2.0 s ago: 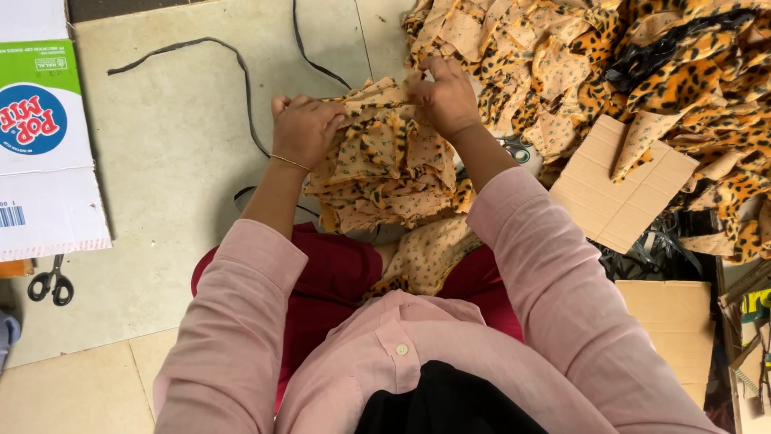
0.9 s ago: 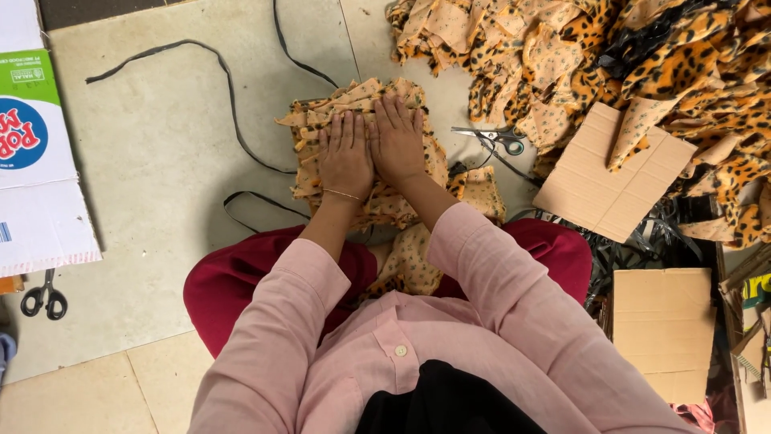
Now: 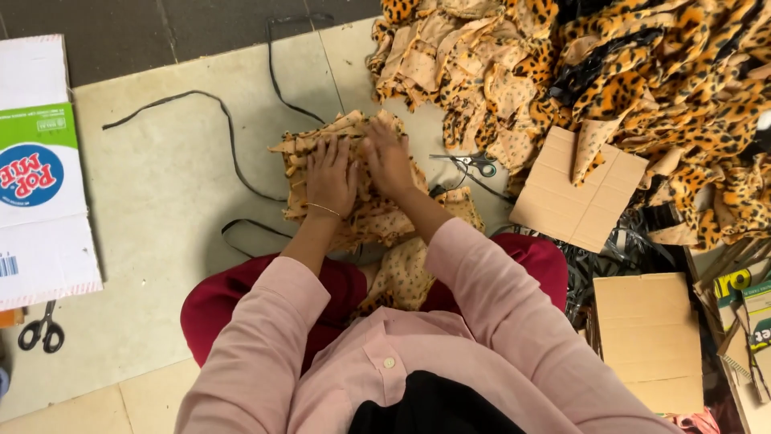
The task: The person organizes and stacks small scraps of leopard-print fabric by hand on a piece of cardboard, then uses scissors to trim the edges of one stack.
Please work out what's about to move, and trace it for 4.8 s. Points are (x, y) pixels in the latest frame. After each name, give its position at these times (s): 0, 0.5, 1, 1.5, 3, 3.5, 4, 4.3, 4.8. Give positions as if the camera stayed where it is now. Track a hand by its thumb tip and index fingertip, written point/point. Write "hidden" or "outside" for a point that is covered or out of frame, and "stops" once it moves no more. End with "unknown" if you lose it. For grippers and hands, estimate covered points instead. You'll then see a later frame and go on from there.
cardboard sheet with blue stripe: (578, 190) (578, 190) (578, 190) (578, 190) (578, 190) (578, 190) (578, 190) (594, 183) (585, 166)
left hand: (357, 163)/(348, 137) (360, 219)/(348, 215) (366, 235)/(352, 225) (329, 213)/(329, 208) (356, 190)/(355, 164) (384, 178)/(375, 161) (526, 206)/(517, 185) (531, 209)/(504, 186) (536, 139)/(526, 159)
right hand: (364, 136)/(362, 123) (374, 205)/(366, 200) (369, 218)/(361, 212) (364, 202)/(364, 201) (359, 184)/(362, 156) (409, 167)/(416, 144) (548, 211)/(555, 205) (537, 218)/(553, 193) (542, 203)/(563, 164)

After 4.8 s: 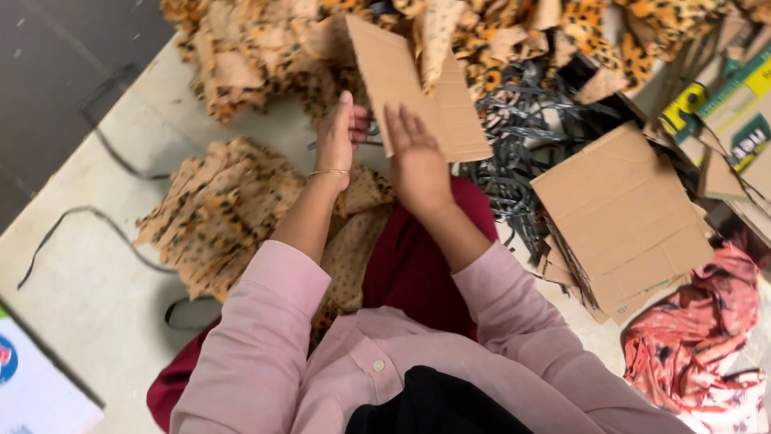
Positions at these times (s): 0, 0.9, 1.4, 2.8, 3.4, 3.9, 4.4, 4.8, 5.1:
cardboard sheet with blue stripe: (416, 94) (193, 238) (206, 241) (207, 240) stops
left hand: (347, 96)/(365, 114) (151, 262)/(147, 265) (170, 261)/(165, 263) (223, 246)/(200, 213) (223, 246)/(207, 209) (225, 245)/(208, 210) (216, 240)/(205, 211) (262, 170)/(242, 139) (289, 140)/(276, 110)
right hand: (398, 156)/(389, 107) (261, 199)/(250, 183) (268, 206)/(260, 189) (227, 240)/(197, 213) (230, 241)/(201, 212) (234, 239)/(205, 210) (229, 236)/(205, 208) (267, 109)/(262, 85) (326, 67)/(321, 61)

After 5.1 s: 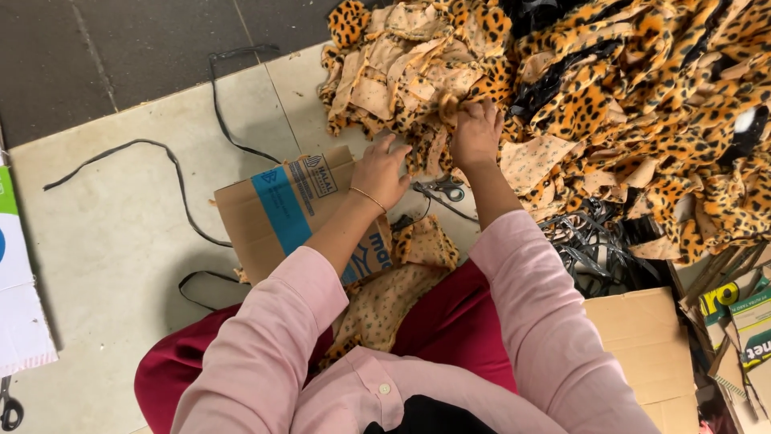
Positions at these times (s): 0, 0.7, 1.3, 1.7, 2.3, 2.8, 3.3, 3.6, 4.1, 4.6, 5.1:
small leopard-print fabric scrap: (455, 111) (331, 181) (325, 185) (330, 182) (313, 200) (340, 183) (330, 184) (334, 182) (335, 180) (331, 178) (324, 176)
left hand: (408, 176)/(408, 147) (312, 168)/(288, 138) (310, 177)/(286, 160) (313, 189)/(290, 167) (302, 189)/(301, 153) (319, 179)/(293, 153) (319, 179)/(315, 175) (322, 183)/(327, 170) (321, 182)/(319, 164) (320, 191)/(311, 179) (376, 147)/(371, 135)
right hand: (459, 130)/(456, 124) (348, 156)/(353, 135) (342, 147)/(348, 135) (351, 170)/(363, 166) (341, 214)/(360, 149) (351, 184)/(361, 147) (352, 186)/(358, 183) (357, 190)/(342, 165) (357, 177)/(350, 161) (355, 173)/(348, 157) (419, 122)/(420, 117)

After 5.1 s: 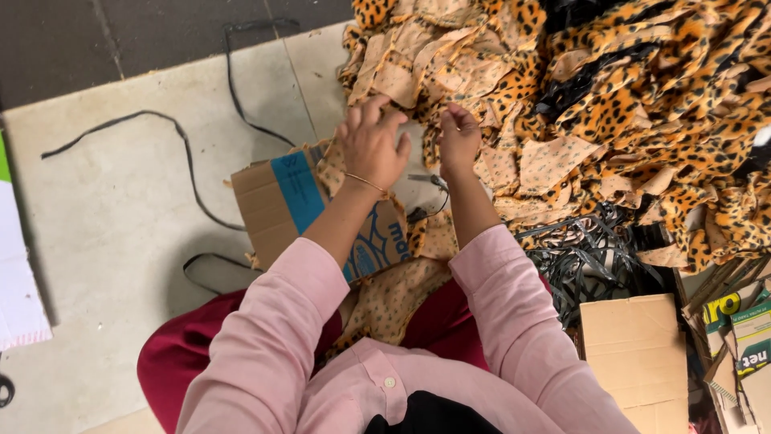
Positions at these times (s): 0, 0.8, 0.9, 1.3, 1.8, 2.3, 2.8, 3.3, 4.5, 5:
long leopard-print fabric scrap: (455, 118) (498, 105) (489, 133) (467, 191) (327, 211) (298, 180) (298, 169) (294, 171) (300, 171) (303, 171)
left hand: (404, 136)/(401, 123) (480, 93)/(459, 105) (497, 116)/(481, 129) (453, 161)/(445, 147) (299, 191)/(285, 179) (253, 187)/(237, 184) (256, 181)/(240, 180) (245, 184)/(236, 183) (311, 203)/(295, 173) (245, 168)/(245, 170)
right hand: (445, 114)/(446, 108) (508, 115)/(528, 101) (508, 134)/(535, 103) (475, 213)/(491, 140) (345, 244)/(355, 191) (344, 159)/(355, 127) (342, 141)/(349, 105) (342, 150)/(352, 113) (310, 194)/(316, 160) (310, 195)/(315, 161)

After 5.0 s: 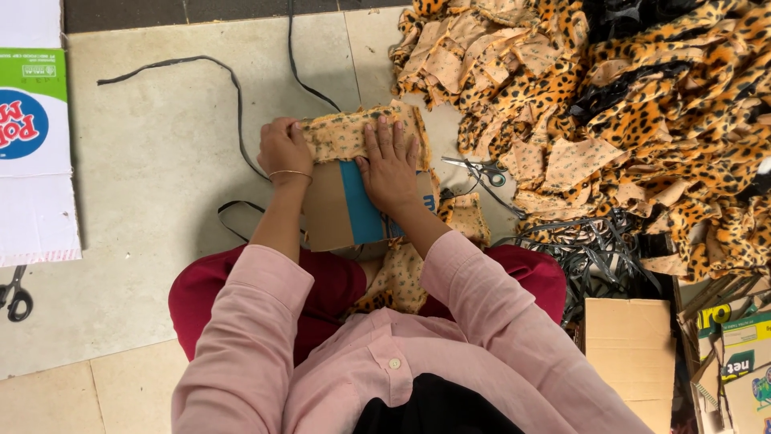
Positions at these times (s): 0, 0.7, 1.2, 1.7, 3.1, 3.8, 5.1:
leopard-print fabric scrap with thin tails: hidden hidden hidden (471, 83) (431, 168) (404, 124) (369, 117)
left hand: (296, 124)/(296, 125) (352, 161)/(350, 135) (408, 158)/(397, 132) (424, 171)/(418, 150) (410, 174)/(431, 178) (386, 122)/(392, 108) (334, 119)/(336, 108)
right hand: (357, 156)/(367, 125) (357, 156)/(367, 124) (438, 99)/(446, 80) (451, 112)/(458, 89) (465, 145)/(433, 130) (412, 162)/(420, 101) (400, 112)/(392, 103)

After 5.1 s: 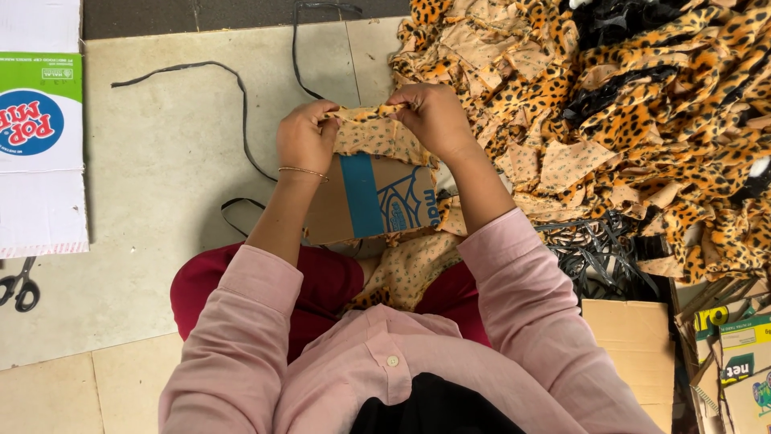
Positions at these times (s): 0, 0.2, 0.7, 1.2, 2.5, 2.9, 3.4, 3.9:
leopard-print fabric scrap with thin tails: (367, 116) (361, 125) (356, 151) (365, 157) (361, 173) stops
left hand: (334, 118)/(336, 107) (332, 134)/(335, 121) (337, 152)/(354, 153) (354, 163)/(348, 139) (328, 168)/(320, 150) (337, 184)/(307, 168) (325, 182)/(314, 167) (333, 192)/(312, 168)
right hand: (396, 110)/(388, 102) (397, 119)/(385, 113) (398, 140)/(401, 111) (387, 146)/(397, 115) (399, 190)/(400, 169) (419, 198)/(421, 175) (410, 197)/(418, 195) (363, 216)/(359, 207)

